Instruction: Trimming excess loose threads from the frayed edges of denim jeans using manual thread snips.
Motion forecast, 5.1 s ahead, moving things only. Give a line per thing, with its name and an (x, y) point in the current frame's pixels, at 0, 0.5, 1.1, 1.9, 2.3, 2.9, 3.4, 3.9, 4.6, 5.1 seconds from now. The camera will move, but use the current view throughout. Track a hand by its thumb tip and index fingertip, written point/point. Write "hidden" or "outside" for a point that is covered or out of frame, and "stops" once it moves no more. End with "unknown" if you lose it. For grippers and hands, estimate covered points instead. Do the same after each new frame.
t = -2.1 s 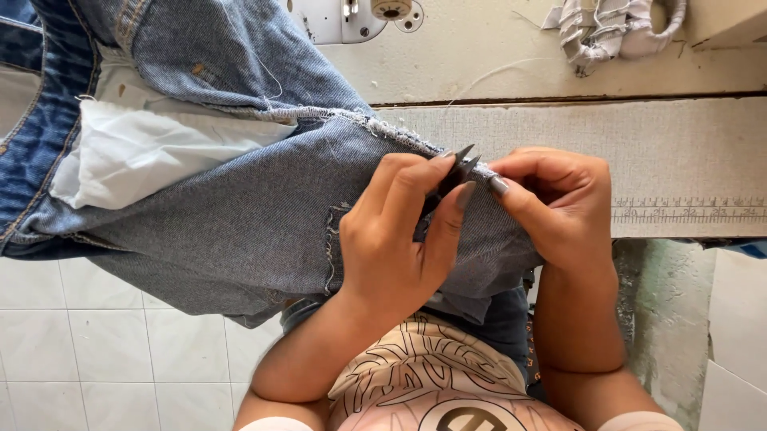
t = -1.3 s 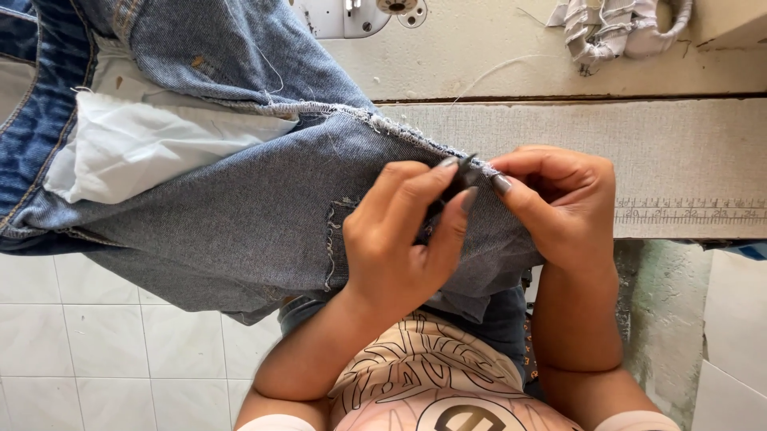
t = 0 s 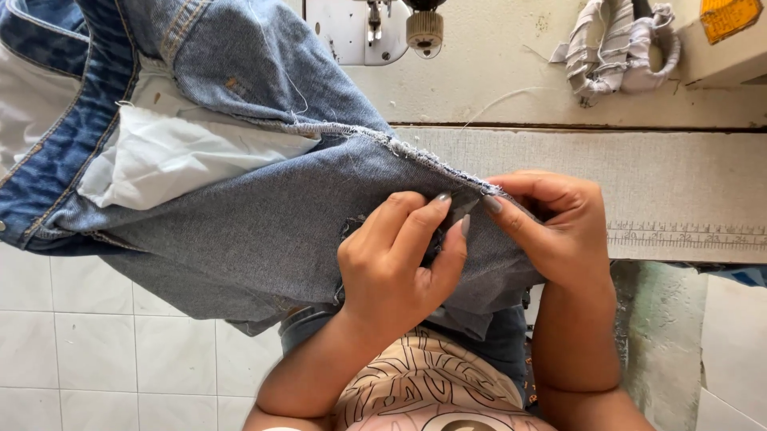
inside-out blue denim jeans: (261, 177) (259, 179) (258, 179) (263, 184) (253, 201) (248, 203) (252, 205) (246, 203) (256, 202) (254, 212)
black metal thread snips: (455, 213) (442, 196) (446, 214) (383, 254) (382, 273) (354, 293) (340, 315) (358, 286) (351, 285) (337, 297)
left hand: (456, 218)/(446, 206) (454, 204)/(443, 185) (455, 204)/(447, 194) (408, 249)/(397, 231) (402, 257)/(404, 270) (380, 273)/(376, 297) (371, 295)/(364, 304) (402, 273)/(387, 297) (400, 275)/(394, 277) (370, 285)/(369, 299)
right hand: (488, 201)/(484, 189) (490, 202)/(487, 191) (492, 200)/(488, 190) (468, 208)/(438, 223) (429, 242)/(429, 255) (427, 232)/(416, 259) (447, 215)/(454, 240) (411, 242)/(444, 254) (443, 237)/(449, 215) (413, 251)/(414, 240)

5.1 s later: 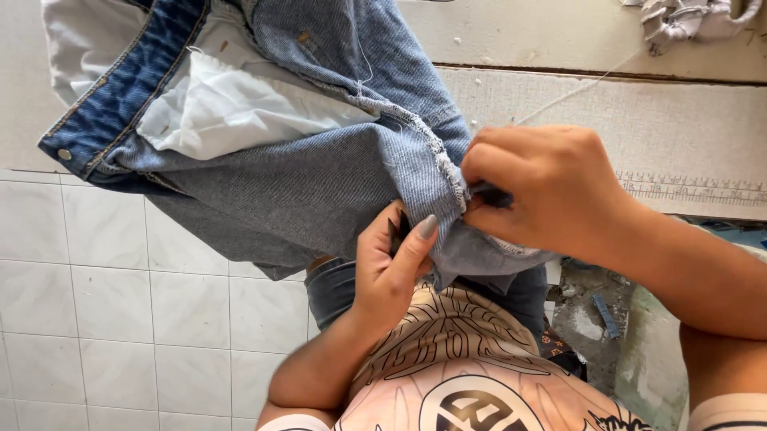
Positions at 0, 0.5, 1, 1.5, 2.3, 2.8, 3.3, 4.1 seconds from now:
inside-out blue denim jeans: (318, 146) (322, 158) (327, 155) (331, 167) (317, 140) (320, 137) (336, 142) (335, 141)
black metal thread snips: (398, 233) (398, 275) (402, 269) (407, 264) (372, 184) (404, 90) (484, 185) (479, 159)
left hand: (432, 223)/(429, 238) (442, 252)/(421, 285) (466, 227)/(401, 234) (399, 258)/(382, 253) (382, 176)/(388, 161) (466, 81)/(424, 80) (489, 201)/(480, 168) (479, 170)/(469, 152)
right hand: (472, 193)/(477, 180) (476, 199)/(504, 213) (462, 177)/(492, 154) (491, 167)/(542, 146) (441, 164)/(424, 126) (499, 131)/(494, 126) (506, 158)/(500, 157) (496, 164)/(492, 158)

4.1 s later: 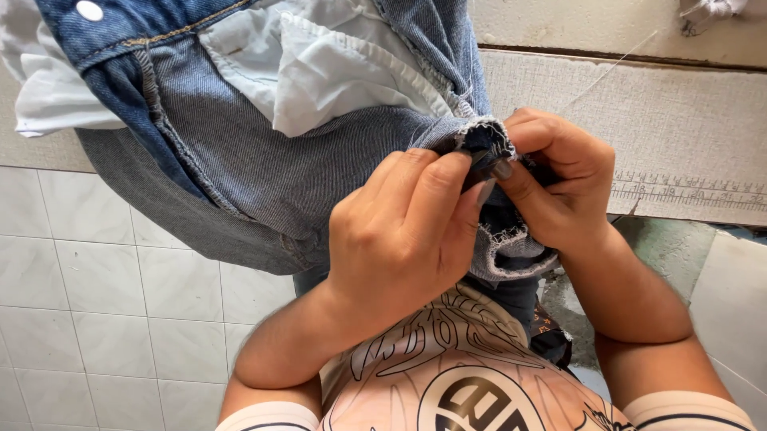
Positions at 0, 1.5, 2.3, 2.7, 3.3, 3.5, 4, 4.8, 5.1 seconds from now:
inside-out blue denim jeans: (312, 134) (307, 133) (312, 130) (296, 123) (300, 126) (305, 126) (308, 129) (306, 125) (301, 128)
black metal thread snips: (477, 170) (475, 164) (431, 146) (433, 131) (390, 117) (477, 185) (466, 164) (464, 152) (437, 136)
left hand: (477, 185)/(465, 159) (483, 166)/(464, 165) (488, 140)/(450, 118) (485, 120)/(449, 125) (439, 147)/(391, 65) (477, 206)/(471, 172) (470, 174)/(456, 155) (483, 142)/(460, 162) (484, 125)/(425, 147)
right hand: (496, 165)/(492, 156) (497, 162)/(493, 155) (496, 153)/(489, 153) (500, 149)/(503, 146) (485, 149)/(485, 141) (497, 150)/(490, 140) (494, 155)/(491, 148) (490, 158)/(488, 151) (491, 154)/(497, 140)

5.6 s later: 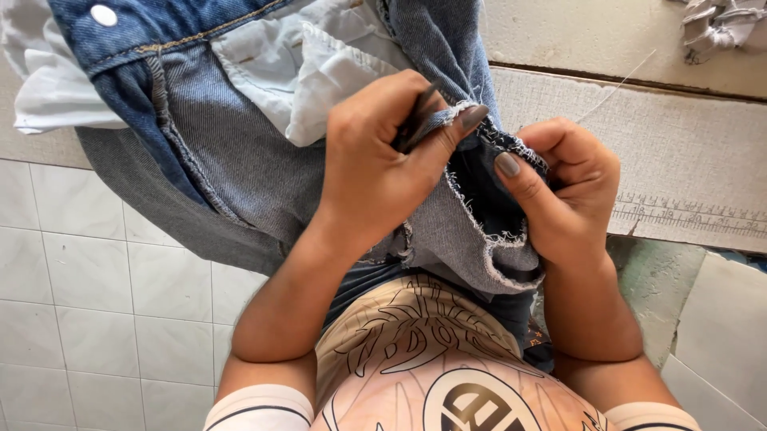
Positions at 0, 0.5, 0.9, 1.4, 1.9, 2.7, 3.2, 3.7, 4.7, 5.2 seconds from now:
inside-out blue denim jeans: (312, 141) (313, 142) (314, 141) (318, 138) (318, 140) (317, 139) (316, 137) (322, 129) (340, 158) (330, 151)
black metal thread snips: (417, 120) (493, 193) (485, 172) (486, 154) (433, 139) (486, 175) (490, 159) (434, 135) (473, 309) (508, 243)
left hand: (477, 107)/(409, 141) (488, 216)/(477, 188) (482, 184)/(471, 160) (488, 157)/(473, 166) (489, 125)/(446, 150) (483, 192)/(471, 170) (496, 168)/(472, 174) (485, 130)/(448, 140) (450, 265)/(442, 287) (501, 232)/(530, 227)
right hand: (503, 158)/(511, 159) (513, 153)/(511, 143) (507, 159)/(504, 146) (498, 163)/(496, 155) (504, 164)/(508, 155) (509, 156)/(510, 145) (501, 167)/(509, 157) (505, 156)/(506, 138) (526, 262)/(514, 257) (522, 261)/(542, 231)

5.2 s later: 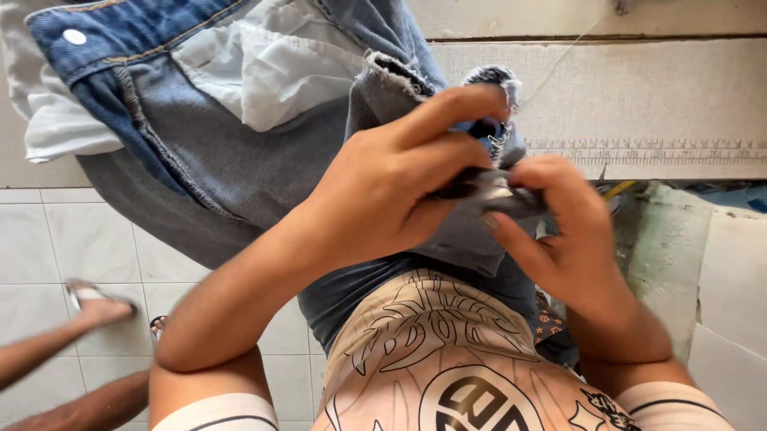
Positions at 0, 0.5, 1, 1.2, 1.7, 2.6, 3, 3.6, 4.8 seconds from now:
inside-out blue denim jeans: (294, 132) (285, 136) (308, 130) (310, 126) (315, 117) (316, 119) (315, 114) (312, 119) (309, 122)
black metal thread snips: (465, 186) (461, 114) (533, 152) (534, 144) (535, 146) (557, 159) (532, 159) (535, 168) hidden
left hand: (457, 177)/(481, 166) (473, 117)/(467, 92) (527, 160)/(518, 135) (530, 149)/(519, 131) (532, 152)/(489, 149) (555, 157)/(510, 157) (529, 160)/(482, 164) (530, 167)/(487, 170) (519, 155)/(537, 163)
right hand: (495, 214)/(509, 184) (529, 174)/(527, 164) (533, 168)/(532, 160) (537, 168)/(534, 159) (539, 167)/(533, 158) (518, 173)/(531, 163) (522, 172)/(529, 166) (518, 172)/(528, 170) (523, 170)/(535, 199)

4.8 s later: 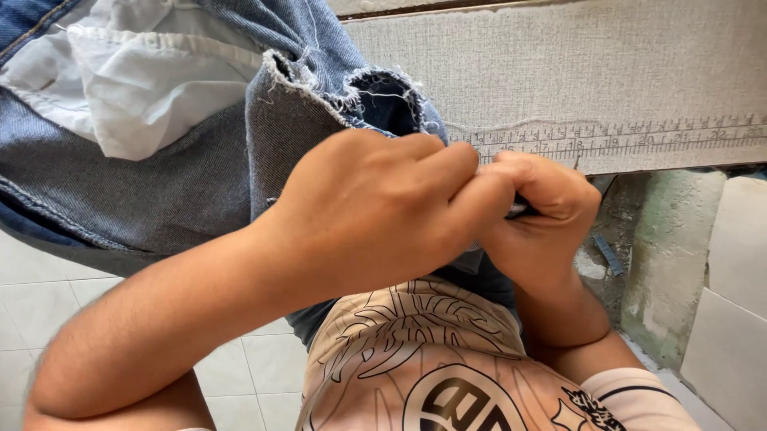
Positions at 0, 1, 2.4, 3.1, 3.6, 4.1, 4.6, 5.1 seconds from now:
inside-out blue denim jeans: (204, 144) (204, 144) (189, 117) (196, 120) (203, 118) (197, 129) (194, 131) (191, 129)
black metal thread snips: hidden (476, 186) (454, 186) (489, 191) (458, 166) (428, 142) (468, 179) (467, 180)
left hand: (455, 171)/(474, 182) (448, 162)/(416, 190) (465, 202)/(428, 183) (479, 196)/(434, 186) (510, 192)/(455, 182) (418, 161)/(414, 134) (449, 193)/(424, 159) (454, 199)/(425, 165)
right hand: (474, 177)/(488, 212) (478, 172)/(484, 161) (470, 184)/(469, 166) (455, 190)/(468, 182) (471, 185)/(477, 202) (475, 184)/(481, 171) (487, 180)/(486, 165) (484, 179)/(489, 166)

